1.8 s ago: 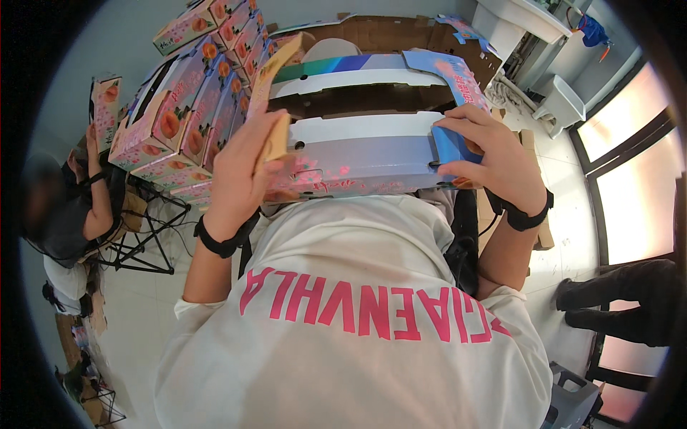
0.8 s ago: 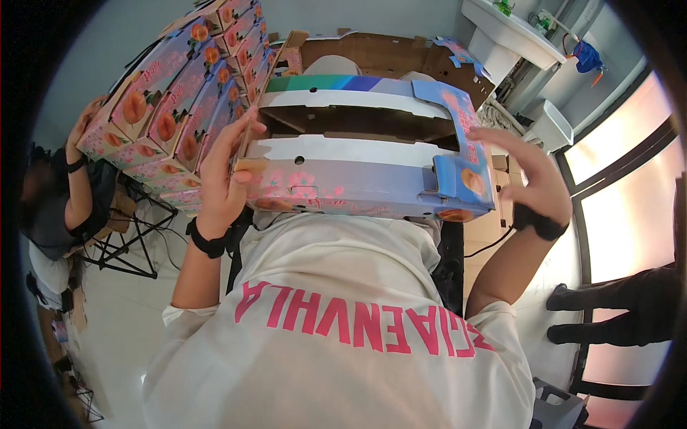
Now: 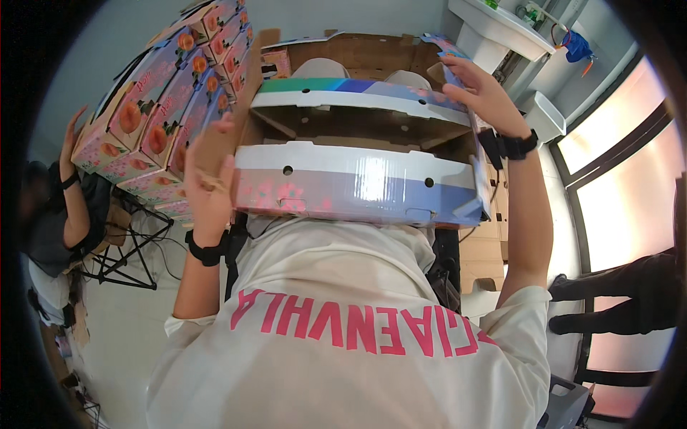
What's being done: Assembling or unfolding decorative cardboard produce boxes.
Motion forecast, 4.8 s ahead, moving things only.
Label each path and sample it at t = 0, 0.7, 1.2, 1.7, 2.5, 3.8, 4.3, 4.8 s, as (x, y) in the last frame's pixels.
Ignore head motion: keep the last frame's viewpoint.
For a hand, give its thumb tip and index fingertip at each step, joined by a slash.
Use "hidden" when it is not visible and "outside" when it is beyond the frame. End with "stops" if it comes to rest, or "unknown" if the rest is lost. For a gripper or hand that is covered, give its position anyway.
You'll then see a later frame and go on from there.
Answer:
peach-print cardboard box: (356, 148) (366, 161) (472, 156) (505, 205) (497, 214) (512, 202) stops
peach-print cardboard box: (134, 102) (134, 102) (134, 102) (134, 102) (134, 102) (134, 102) (143, 89) (225, 108)
left hand: (230, 158)/(218, 132) (209, 178)/(216, 174) (210, 138)/(239, 125) (231, 152)/(249, 144) (234, 156)/(247, 151) (134, 113)/(128, 112) (127, 104)/(113, 103) (139, 218)/(123, 162)
right hand: (442, 101)/(439, 68) (494, 217)/(495, 225) (517, 207)/(516, 198) (495, 262)/(493, 267) (492, 271)/(493, 271) (494, 243)/(493, 246) (519, 209)/(512, 207) (516, 201)/(509, 200)

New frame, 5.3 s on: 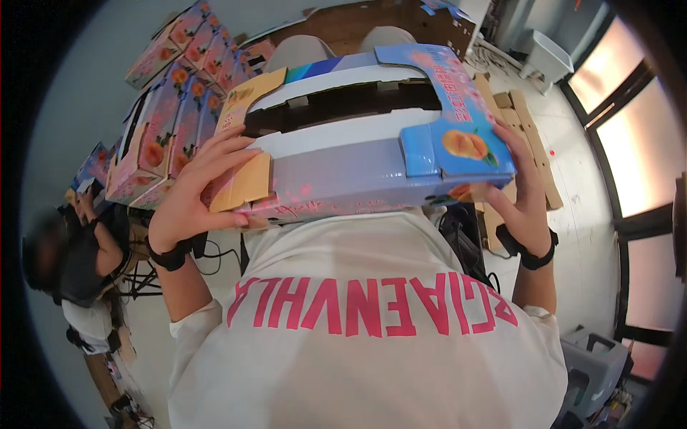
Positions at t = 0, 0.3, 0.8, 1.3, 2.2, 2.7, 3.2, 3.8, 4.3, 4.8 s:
peach-print cardboard box: (360, 134) (354, 128) (350, 125) (353, 124) (352, 124) (351, 124) (354, 124) (350, 97) (354, 115) (359, 114)
left hand: (250, 224)/(256, 154) (267, 204)/(262, 128) (283, 187)/(272, 133) (287, 188)/(273, 133) (278, 178)/(265, 124) (280, 180)/(265, 124) (270, 178)/(252, 124) (190, 145)/(186, 135) (223, 162)/(225, 153) (230, 160)/(242, 157)
right hand: (487, 191)/(496, 126) (441, 197)/(445, 139) (420, 179)/(424, 136) (424, 181)/(428, 132) (424, 178)/(428, 136) (419, 180)/(421, 139) (449, 163)/(468, 111) (548, 129)/(537, 122) (531, 156)/(541, 152) (497, 125)/(507, 117)

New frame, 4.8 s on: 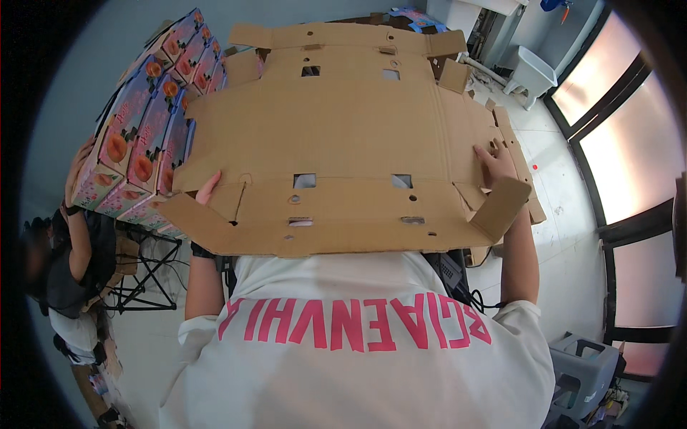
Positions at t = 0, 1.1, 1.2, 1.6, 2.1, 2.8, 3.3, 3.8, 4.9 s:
peach-print cardboard box: (346, 134) (485, 168) (489, 167) (481, 169) (488, 171) (480, 169) (475, 175) (475, 174) (477, 169)
left hand: (219, 178)/(230, 175) (227, 171)/(241, 159) unknown
right hand: (481, 144)/(491, 136) (502, 228)/(508, 228) (503, 229)/(513, 230) (497, 234)/(498, 233) (504, 238)/(514, 239) (502, 230)/(512, 231) (471, 253)/(484, 249) (463, 250)/(482, 247) (441, 221)/(442, 218)

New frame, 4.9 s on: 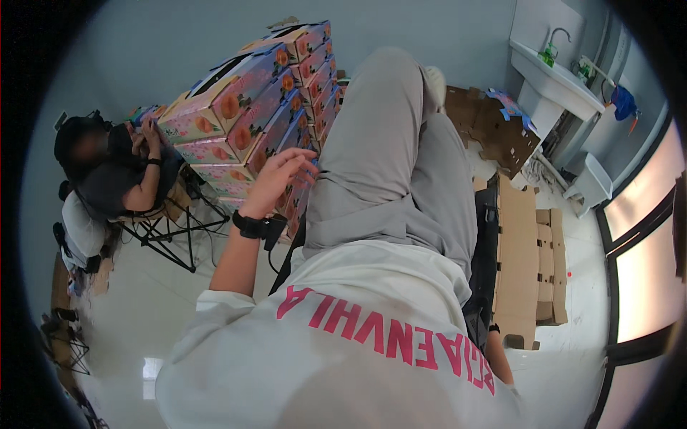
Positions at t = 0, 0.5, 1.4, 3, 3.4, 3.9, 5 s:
peach-print cardboard box: (225, 99) (225, 99) (246, 84) (421, 194) (418, 192) stops
left hand: (301, 158)/(314, 158) (264, 114)/(266, 108) (213, 98)/(204, 86) (347, 213)/(360, 168) (355, 214)/(362, 172) (360, 215)/(364, 173) (360, 209)/(362, 165)
right hand: (473, 298)/(474, 296) (478, 303)/(478, 302) (495, 295)/(496, 290) (471, 248)/(479, 211) stops

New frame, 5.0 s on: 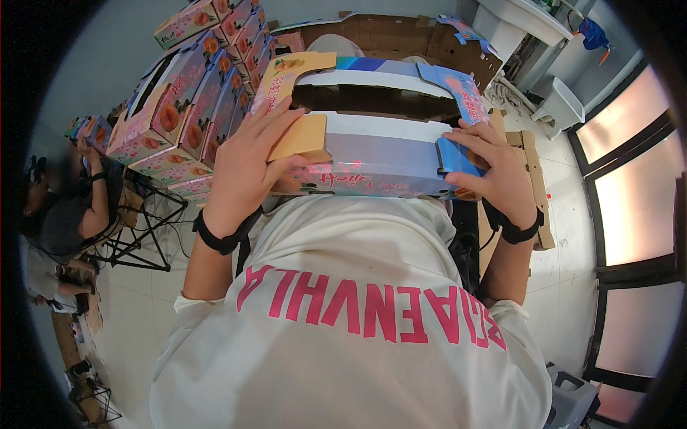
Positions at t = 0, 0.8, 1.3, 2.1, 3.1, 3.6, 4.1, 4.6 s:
peach-print cardboard box: (371, 124) (371, 125) (372, 126) (370, 124) (372, 125) (379, 122) (370, 106) (367, 120)
left hand: (305, 161)/(299, 109) (305, 156)/(291, 107) (284, 136)/(274, 98) (306, 158)/(286, 101) (311, 161)/(289, 102) (301, 153)/(281, 99) (213, 118)/(210, 111) (222, 140)/(229, 133)
right hand: (448, 180)/(451, 139) (455, 175)/(460, 133) (458, 171)/(465, 129) (462, 167)/(467, 124) (460, 167)/(466, 123) (501, 165)/(501, 104) (526, 144)/(525, 137) (516, 164)/(509, 166)

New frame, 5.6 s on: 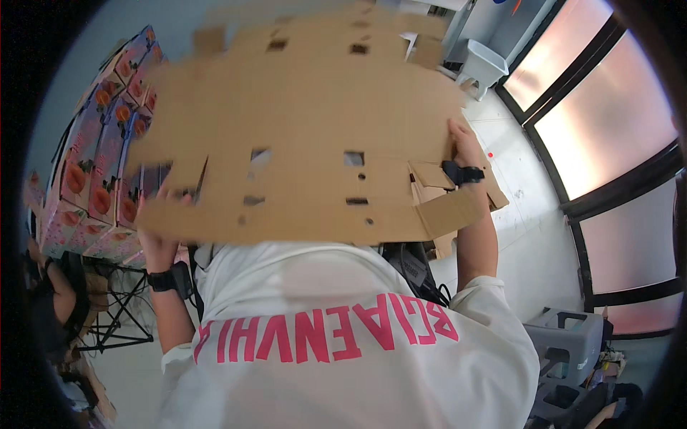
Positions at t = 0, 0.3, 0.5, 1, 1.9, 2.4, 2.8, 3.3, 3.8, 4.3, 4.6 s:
peach-print cardboard box: (306, 118) (443, 112) (448, 147) (437, 160) (429, 167) (430, 169) (427, 162) stops
peach-print cardboard box: (82, 156) (82, 156) (82, 156) (82, 156) (82, 156) (82, 156) (82, 156) (82, 156) (82, 168) (86, 168) (142, 144)
left hand: (145, 202)/(165, 184) (160, 193)/(181, 179) (164, 191)/(183, 183) (168, 193)/(185, 187) (172, 196)/(184, 191) (168, 197)/(181, 190) (149, 185)/(161, 178) (80, 168)/(59, 164) (71, 206)/(55, 194) (70, 210)/(59, 202) (103, 275)/(69, 233)
right hand: (450, 120)/(443, 122) (490, 165)/(487, 166) (475, 192)/(475, 199) (460, 221)/(465, 221) (432, 251)/(445, 245) (429, 252)/(435, 250) (444, 248)/(451, 246) (484, 118)/(484, 109) (569, 133)/outside (514, 139)/(358, 47) (309, 95)/(274, 16)

